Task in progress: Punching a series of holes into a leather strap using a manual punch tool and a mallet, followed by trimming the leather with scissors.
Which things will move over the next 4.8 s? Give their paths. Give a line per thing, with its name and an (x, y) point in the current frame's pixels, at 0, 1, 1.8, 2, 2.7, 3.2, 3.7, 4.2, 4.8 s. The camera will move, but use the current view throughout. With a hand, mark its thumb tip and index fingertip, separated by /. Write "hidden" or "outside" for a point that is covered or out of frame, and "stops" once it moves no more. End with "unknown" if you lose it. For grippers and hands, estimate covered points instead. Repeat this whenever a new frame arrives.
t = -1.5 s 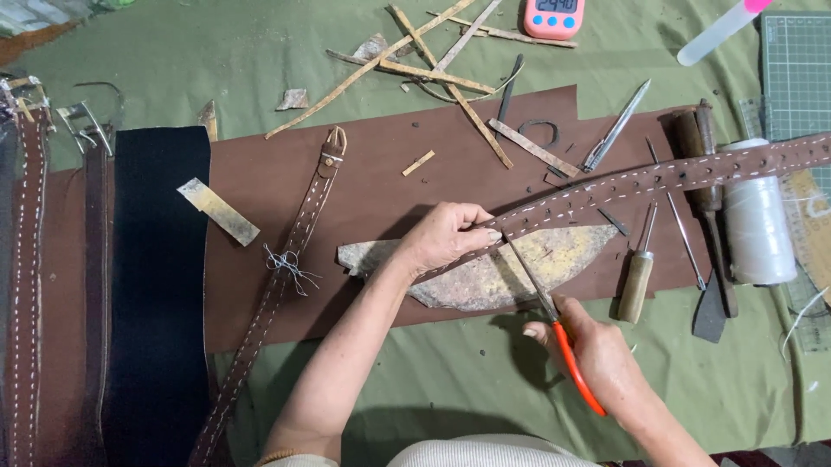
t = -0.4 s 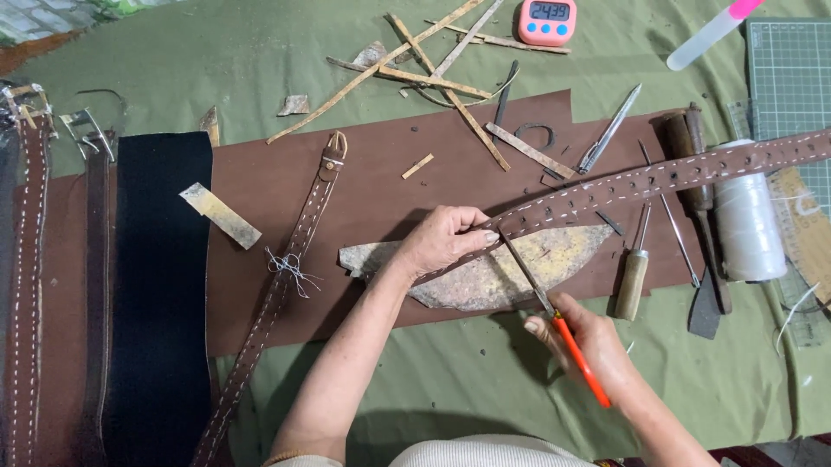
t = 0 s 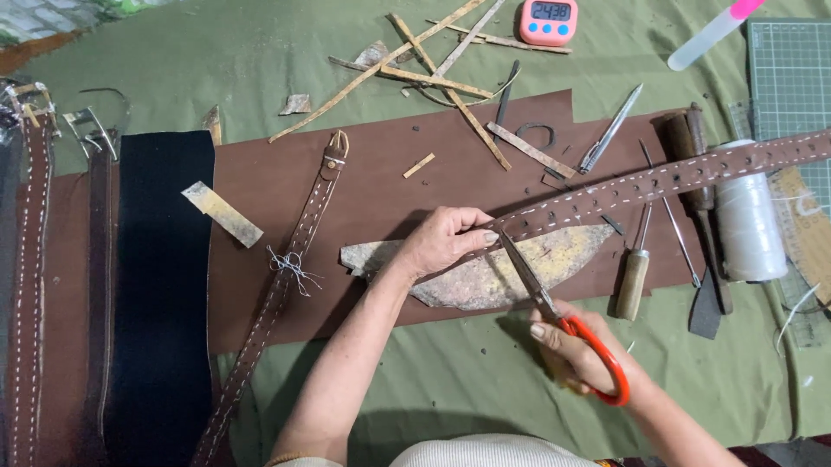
scissors with orange and yellow handles: (547, 307) (550, 315) (536, 314) (544, 327) (534, 323) (530, 322) (527, 320) (541, 321) (551, 321)
left hand: (494, 236)/(501, 235) (495, 243)/(498, 242) (492, 239)/(499, 237) (491, 239)/(499, 235) (493, 240)/(502, 232) (493, 240)/(500, 232) (491, 240)/(500, 236) (494, 245)/(502, 246) (495, 251)/(500, 253)
right hand: (531, 327)/(539, 333) (539, 334)/(553, 323) (523, 333)/(517, 339) (564, 335)/(523, 350) (559, 328)/(513, 343) (551, 327)/(509, 341) (537, 328)/(507, 344) (526, 339)/(532, 354) (541, 341)/(536, 345)

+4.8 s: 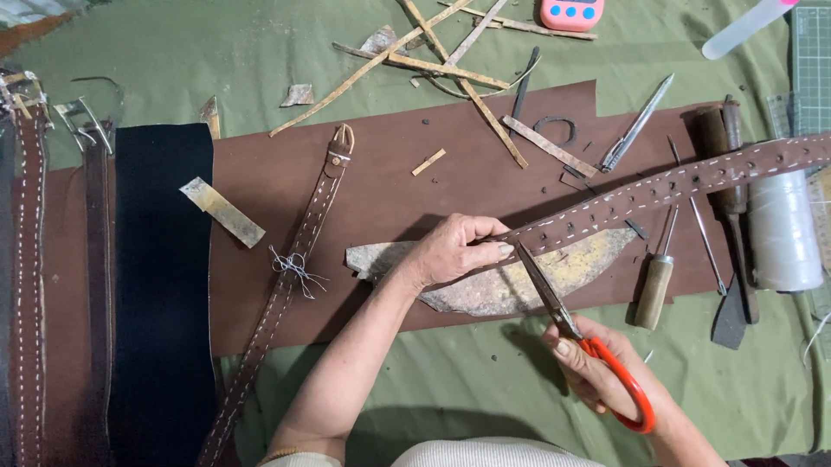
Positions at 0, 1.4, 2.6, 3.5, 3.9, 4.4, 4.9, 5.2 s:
brown stitched leather strap with punched holes: (643, 195) (640, 204) (642, 198) (645, 187) stops
left hand: (510, 252)/(515, 253) (508, 253)/(513, 258) (506, 251)/(517, 249) (510, 244)/(517, 244) (512, 243)/(516, 243) (509, 241)/(515, 243) (508, 239)/(515, 243) (509, 240)/(520, 237)
right hand: (555, 345)/(549, 349) (564, 340)/(538, 349) (555, 345)/(543, 348) (547, 348)/(559, 333) (549, 343)/(564, 322) (550, 339)/(565, 318) (548, 334)/(562, 323) (562, 346)/(549, 347)

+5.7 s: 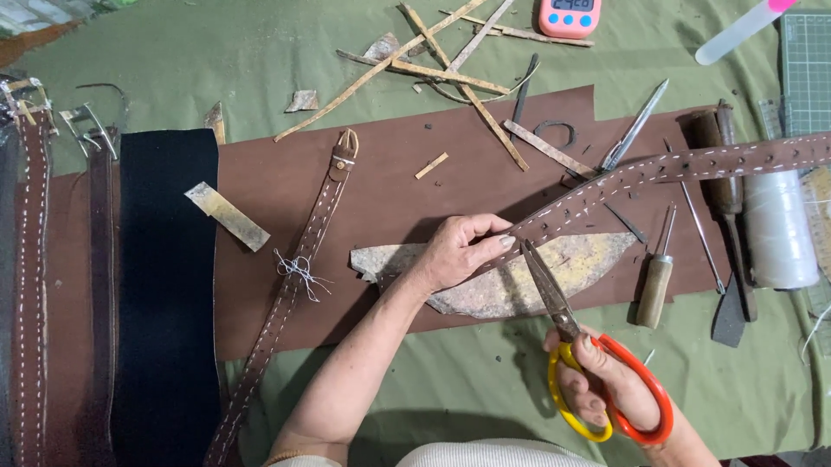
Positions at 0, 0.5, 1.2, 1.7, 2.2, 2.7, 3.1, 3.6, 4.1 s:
scissors with orange and yellow handles: (567, 326) (566, 327) (585, 328) (585, 327) (583, 329) (599, 326) (580, 323) (571, 316) (574, 315)
brown stitched leather strap with punched holes: (638, 173) (637, 176) (637, 182) (635, 181) (633, 179) (635, 184) (636, 184) (636, 177) (640, 191)
left hand: (510, 241)/(521, 237) (511, 243)/(521, 244) (510, 241)/(519, 240) (510, 242)/(520, 241) (511, 244)/(519, 244) (513, 245)/(514, 256) (513, 244)/(511, 256) (510, 244)/(516, 246) (509, 239)/(514, 244)
right hand: (578, 339)/(549, 352) (566, 337)/(548, 350) (585, 347)/(568, 352) (581, 342)/(567, 348) (585, 343)/(563, 349) (581, 344)/(619, 352) (564, 338)/(585, 312) (561, 324)/(578, 307) (553, 330)/(554, 324)

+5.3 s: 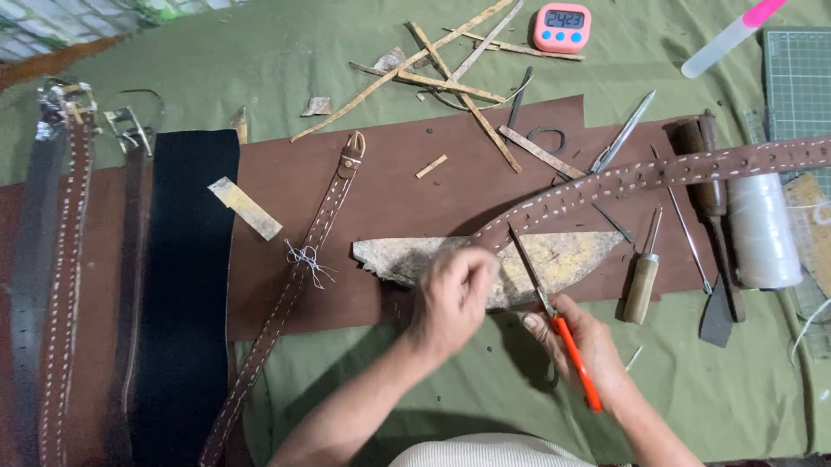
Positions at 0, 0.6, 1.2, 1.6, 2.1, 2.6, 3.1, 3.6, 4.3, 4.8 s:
scissors with orange and yellow handles: (551, 311) (546, 323) (538, 324) (552, 327) (549, 330) (547, 325) (550, 324) (555, 324) (552, 325) (545, 319)
brown stitched leather strap with punched holes: (636, 178) (640, 194) (635, 194) (637, 190) (628, 192) (626, 188) (625, 196) (626, 208) (634, 202) (632, 205)
left hand: (486, 263)/(492, 265) (555, 290)/(564, 308) (540, 288)/(552, 313) (500, 257)/(495, 239) (500, 239)/(502, 232) (499, 240)/(501, 232) (497, 243)/(505, 239) (502, 243)/(509, 246) (523, 299)/(565, 294) (524, 294)/(556, 304)
right hand: (528, 322)/(530, 322) (526, 333)/(523, 319) (529, 343)/(517, 324) (532, 338)/(537, 341) (556, 346)/(532, 356) (554, 342)/(528, 353) (556, 343)/(532, 352) (559, 342)/(543, 355) (563, 341)/(538, 354) (553, 338)/(536, 355)

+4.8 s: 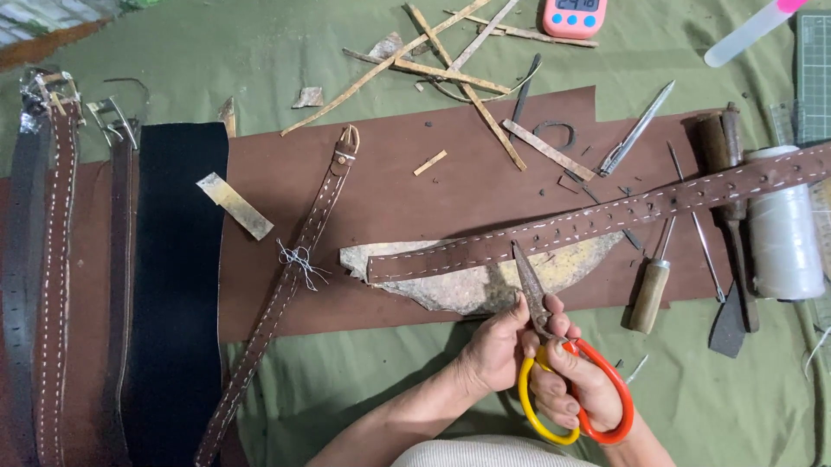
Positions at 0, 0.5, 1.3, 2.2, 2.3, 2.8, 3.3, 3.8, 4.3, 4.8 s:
scissors with orange and yellow handles: (544, 326) (553, 337) (604, 326) (600, 279) (598, 278) (601, 272) (598, 274) (574, 344) (565, 336) (568, 338)
brown stitched leather strap with punched holes: (641, 208) (642, 207) (640, 206) (647, 215) (646, 216) (643, 223) (640, 234) (635, 200) stops
left hand: (522, 299)/(556, 310) (523, 317)/(555, 314) (500, 245)/(509, 239) (500, 248)/(512, 244) (499, 248)/(512, 246) (502, 247)/(514, 252) (499, 243)/(512, 248) (495, 237)/(505, 228) (499, 239)/(508, 231) (501, 239)/(512, 230)
right hand: (552, 345)/(533, 362) (548, 355)/(548, 379) (587, 371)/(611, 308) (625, 290)/(615, 258) (625, 287)/(615, 257) (640, 273)/(617, 247) (619, 297)/(606, 258) (611, 360)/(547, 359) (602, 348)/(539, 357) (608, 345)/(542, 359)

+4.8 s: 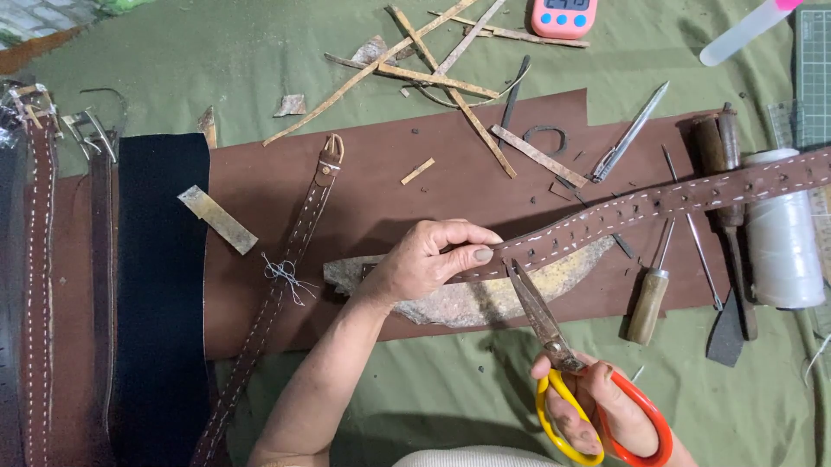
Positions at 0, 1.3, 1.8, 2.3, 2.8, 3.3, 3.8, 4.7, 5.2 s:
scissors with orange and yellow handles: (561, 354) (556, 358) (556, 354) (556, 339) (546, 344) (534, 338) (554, 351) (587, 301) (591, 290)
brown stitched leather strap with punched holes: (632, 209) (634, 222) (630, 226) (637, 220) (640, 225) (638, 227) (646, 228) (641, 229) (637, 223)
left hand: (489, 255)/(500, 244) (489, 263)/(502, 260) (491, 266)/(504, 272) (479, 252)/(488, 240) (514, 310)/(563, 306) (504, 302)/(539, 313) (508, 306)/(536, 299) (487, 245)/(490, 268) (490, 256)/(500, 279)
right hand: (601, 363)/(534, 376) (600, 372)/(529, 374) (590, 377)/(530, 377) (573, 365)/(536, 366) (562, 369)/(526, 374) (531, 363)/(529, 389) (554, 377)/(528, 380) (586, 330)/(601, 283) (612, 300)/(602, 267)

